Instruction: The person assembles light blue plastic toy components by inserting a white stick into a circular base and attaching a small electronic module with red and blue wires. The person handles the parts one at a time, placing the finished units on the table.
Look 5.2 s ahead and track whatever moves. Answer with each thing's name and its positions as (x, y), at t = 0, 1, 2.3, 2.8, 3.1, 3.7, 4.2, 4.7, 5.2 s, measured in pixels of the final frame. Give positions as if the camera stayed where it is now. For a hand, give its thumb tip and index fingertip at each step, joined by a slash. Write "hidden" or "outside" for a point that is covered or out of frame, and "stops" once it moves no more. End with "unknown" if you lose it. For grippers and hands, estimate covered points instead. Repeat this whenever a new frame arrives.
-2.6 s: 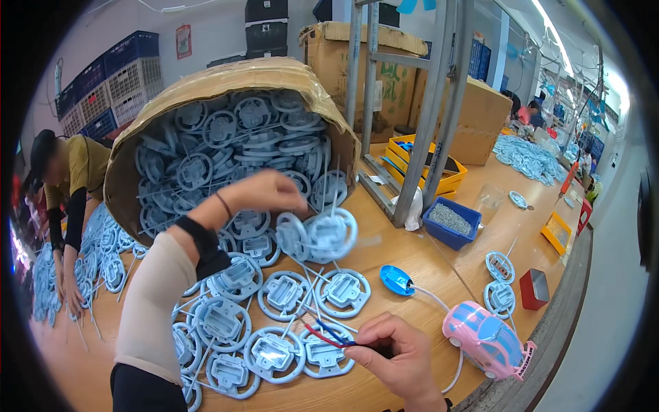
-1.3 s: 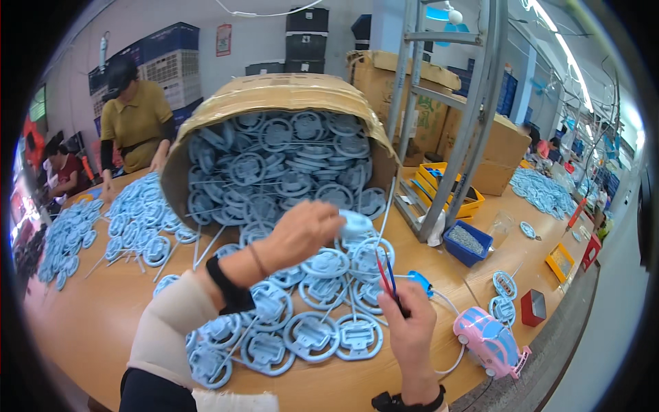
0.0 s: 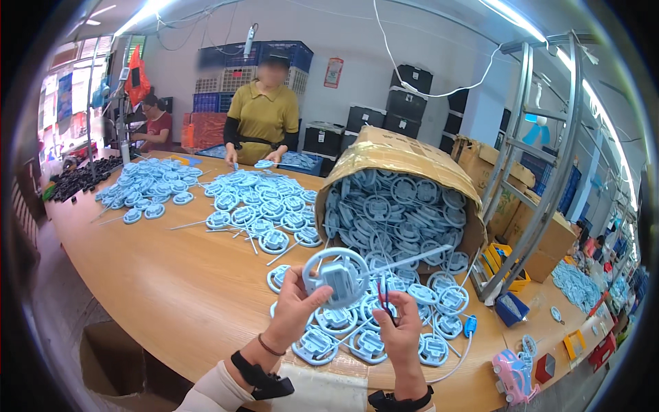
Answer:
red and blue wire leads: (384, 299) (339, 327) (317, 325) (345, 315) (346, 315) (331, 319) (334, 318) (324, 321) (324, 320)
light blue toy steering wheel: (336, 278) (322, 309) (298, 313) hidden hidden hidden hidden hidden hidden
light blue toy steering wheel: (283, 278) (283, 278) (283, 278) (285, 280) (283, 283) (273, 256) (322, 303) (306, 302) (303, 302)
left hand: (328, 292)/(316, 273) (301, 306)/(308, 298) (281, 294)/(296, 293) (284, 279)/(283, 260) (294, 276)/(288, 263) (259, 260)/(260, 247) (302, 298)/(311, 292) (290, 300)/(301, 295) (289, 297)/(306, 291)
right hand: (375, 311)/(388, 293) (354, 332)/(356, 330) (328, 334)/(337, 329) (355, 328)/(355, 320) (356, 328)/(356, 320) (345, 329)/(344, 319) (351, 330)/(354, 326) (339, 331)/(343, 327) (337, 332)/(343, 327)

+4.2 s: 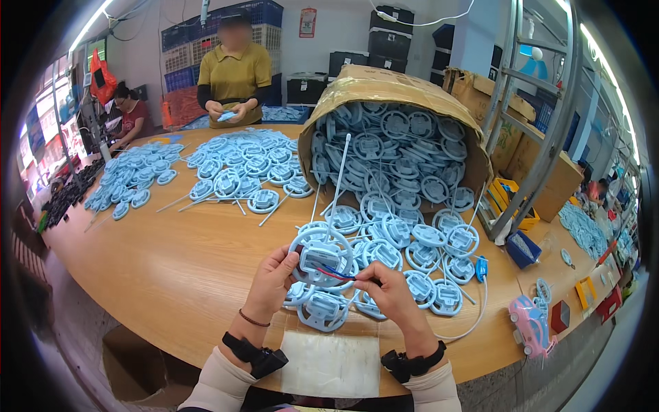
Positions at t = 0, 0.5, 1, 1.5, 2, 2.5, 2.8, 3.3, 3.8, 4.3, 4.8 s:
red and blue wire leads: (336, 274) (324, 280) (324, 278) (326, 278) (332, 279) (325, 279) (330, 277) (349, 264) (347, 269) (332, 286) (335, 286)
light blue toy steering wheel: (321, 257) (306, 259) (304, 260) (309, 260) (320, 266) (307, 262) (313, 262) (230, 171) hidden hidden hidden
light blue toy steering wheel: (295, 294) (295, 294) (295, 294) (295, 294) (295, 294) (295, 294) (295, 294) (295, 294) (293, 270) (327, 275) (327, 272)
left hand: (296, 256)/(306, 248) (284, 260)/(297, 253) (283, 257)/(302, 247) (287, 255)/(303, 248) (298, 262)/(305, 253) (289, 260)/(299, 253) (292, 258)/(302, 252) (235, 187)/(252, 192) (279, 280)/(280, 263) (298, 264)/(306, 262) (296, 263)/(303, 261)
right hand: (356, 285)/(359, 280) (342, 289)/(346, 283) (341, 290)/(346, 283) (343, 288)/(348, 282) (348, 288)/(352, 284) (338, 289)/(343, 285) (343, 287)/(347, 283) (361, 276)/(366, 274) (361, 279)/(366, 277) (350, 295)/(354, 291) (356, 294)/(359, 290)

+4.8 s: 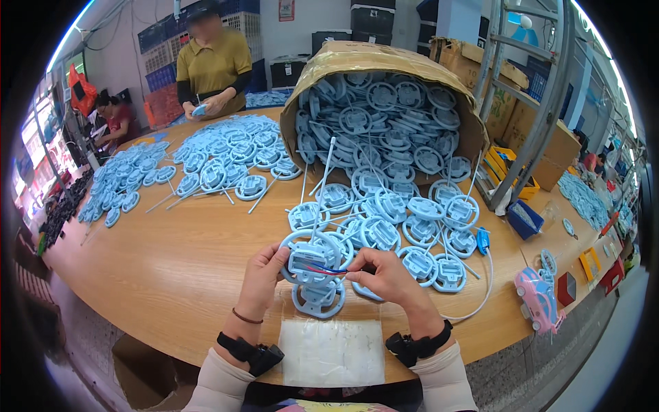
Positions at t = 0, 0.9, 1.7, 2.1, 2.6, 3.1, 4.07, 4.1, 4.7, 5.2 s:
red and blue wire leads: (327, 270) (311, 272) (341, 251) (338, 254) (322, 267) (321, 269) (314, 269) (314, 269) (336, 246) (339, 243)
light blue toy steering wheel: (308, 217) (308, 217) (308, 217) (312, 225) (281, 244) (302, 253) (316, 256) (314, 255) (209, 164) hidden
light blue toy steering wheel: (331, 256) (331, 256) (331, 256) (331, 256) (331, 256) (331, 256) (331, 256) (331, 256) (331, 256) (305, 262)
left hand: (284, 249)/(292, 247) (274, 250)/(296, 246) (234, 177)/(249, 184) (307, 213)/(294, 205) (265, 240)/(272, 232) (277, 248)/(286, 242) (272, 252)/(293, 242) (271, 252)/(291, 242) (276, 211)/(278, 218) (289, 246)/(298, 249)
right hand: (349, 277)/(353, 272) (333, 281)/(336, 274) (358, 263)/(363, 259) (355, 264)/(360, 261) (340, 275)/(345, 271) (339, 276)/(344, 273) (333, 278)/(338, 270) (332, 278)/(337, 270) (351, 259)/(356, 257) (355, 256)/(360, 253)

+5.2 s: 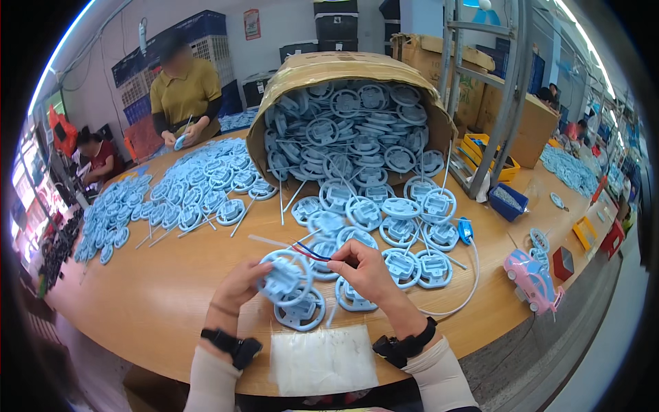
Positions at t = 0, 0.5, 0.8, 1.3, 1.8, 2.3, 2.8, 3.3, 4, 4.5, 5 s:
red and blue wire leads: (314, 254) (325, 244) (330, 247) (322, 242) (313, 283) (301, 284) (305, 286) (305, 283) (312, 282) (317, 277) (320, 276)
light blue toy steering wheel: (285, 277) (231, 272) (206, 248) (217, 263) (283, 264) (287, 271) (290, 273) stops
left hand: (269, 264)/(280, 265) (220, 272)/(237, 262) (198, 266)/(217, 252) (199, 268)/(215, 257) (261, 266)/(273, 264) (265, 270)/(274, 264) (266, 271)/(276, 264) (269, 270)/(278, 265) (275, 271)/(283, 268) (280, 265)/(292, 264) (279, 267)/(292, 265)
right hand: (331, 265)/(336, 262) (339, 258)/(345, 252) (343, 260)/(348, 256) (338, 255)/(342, 252) (331, 289)/(334, 283) (322, 289)/(325, 284) (321, 290)/(325, 286) (323, 287)/(327, 283) (330, 286)/(334, 281) (335, 282)/(339, 278) (339, 280)/(343, 275)

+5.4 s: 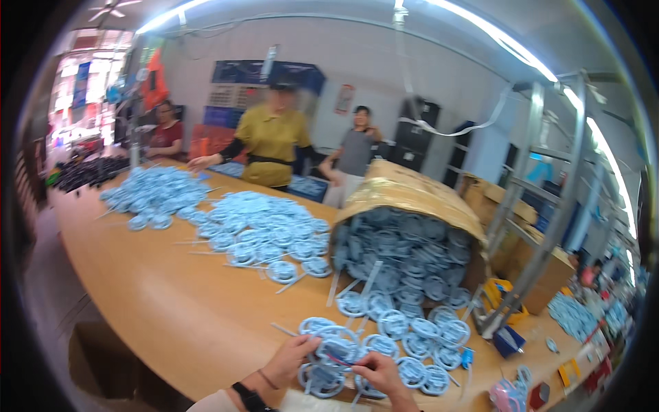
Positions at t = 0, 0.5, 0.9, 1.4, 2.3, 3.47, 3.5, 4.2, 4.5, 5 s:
red and blue wire leads: (340, 360) (343, 362) (340, 364) (329, 360) (343, 351) (366, 344) (368, 343) (358, 346) (368, 345) (353, 357)
light blue toy steering wheel: (336, 350) (339, 350) (339, 352) (319, 343) (275, 304) hidden hidden hidden hidden hidden
light blue toy steering wheel: (315, 329) (315, 329) (315, 329) (315, 329) (315, 329) (297, 310) (297, 313) (350, 353) (359, 361) (347, 346)
left hand: (318, 340)/(325, 342) (322, 341)/(329, 342) (320, 340)/(327, 340) (301, 336)/(310, 337) (264, 290)/(277, 291) (294, 304)/(300, 302) (291, 300)/(299, 296) (342, 351)/(342, 339) (339, 345)/(349, 345) (323, 336)/(332, 336)
right hand: (353, 368)/(357, 367) (356, 370)/(360, 368) (356, 370)/(360, 368) (342, 368)/(346, 364) (354, 362)/(358, 359) (373, 356)/(377, 355) (375, 356)/(379, 354) (365, 359)/(368, 354) (376, 357)/(381, 353) (368, 366)/(369, 362)

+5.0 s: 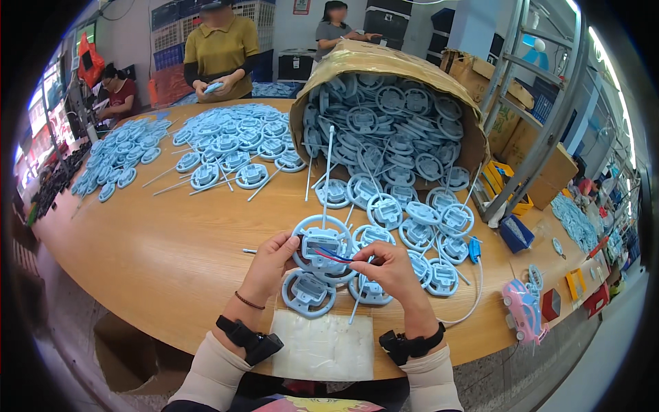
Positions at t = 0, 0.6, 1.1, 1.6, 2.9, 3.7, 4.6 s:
red and blue wire leads: (334, 256) (337, 259) (329, 258) (323, 259) (350, 235) (361, 239) (326, 263)
light blue toy steering wheel: (336, 269) (336, 269) (336, 269) hidden (338, 257) (310, 228) (319, 248)
left hand: (294, 238)/(306, 235) (295, 238)/(306, 238) (295, 242)/(304, 238) (284, 241)/(293, 236) (334, 280)/(339, 237) (281, 222)/(296, 225) (296, 242)/(305, 241)
right hand: (354, 266)/(355, 260) (357, 267)/(359, 262) (348, 264)/(351, 261) (342, 267)/(346, 262) (361, 247)/(366, 242) (365, 242)/(366, 239) (343, 268)/(349, 265)

